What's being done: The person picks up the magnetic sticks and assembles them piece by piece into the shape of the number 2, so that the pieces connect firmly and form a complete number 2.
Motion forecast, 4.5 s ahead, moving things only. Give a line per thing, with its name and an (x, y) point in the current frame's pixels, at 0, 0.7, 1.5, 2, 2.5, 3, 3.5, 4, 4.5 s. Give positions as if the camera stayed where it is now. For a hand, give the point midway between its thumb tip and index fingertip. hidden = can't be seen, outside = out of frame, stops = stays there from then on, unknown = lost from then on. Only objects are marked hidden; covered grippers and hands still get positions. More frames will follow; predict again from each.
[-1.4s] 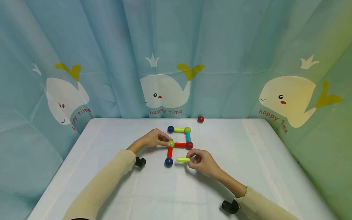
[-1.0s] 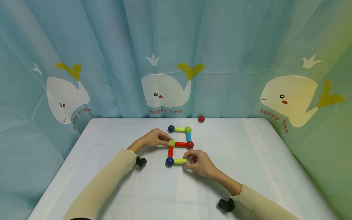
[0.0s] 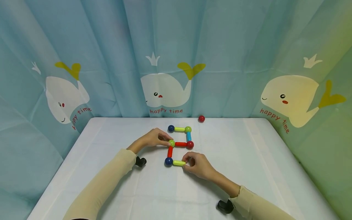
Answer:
right hand: (190, 165) (191, 164) (200, 150) (208, 135) (210, 123) (211, 118) stops

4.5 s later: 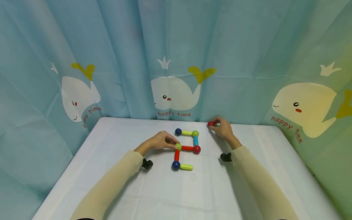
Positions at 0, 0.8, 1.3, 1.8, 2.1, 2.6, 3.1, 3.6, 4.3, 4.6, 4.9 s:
red magnetic ball: (211, 125) (213, 129) (217, 138) (215, 150) (208, 156) (201, 165) stops
left hand: (185, 146) (185, 146) (185, 146) (185, 146) (185, 146) (185, 146) (185, 146) (186, 143) (191, 156) (195, 165) (195, 167)
right hand: (218, 124) (219, 130) (224, 139) (223, 152) (216, 158) (209, 166) stops

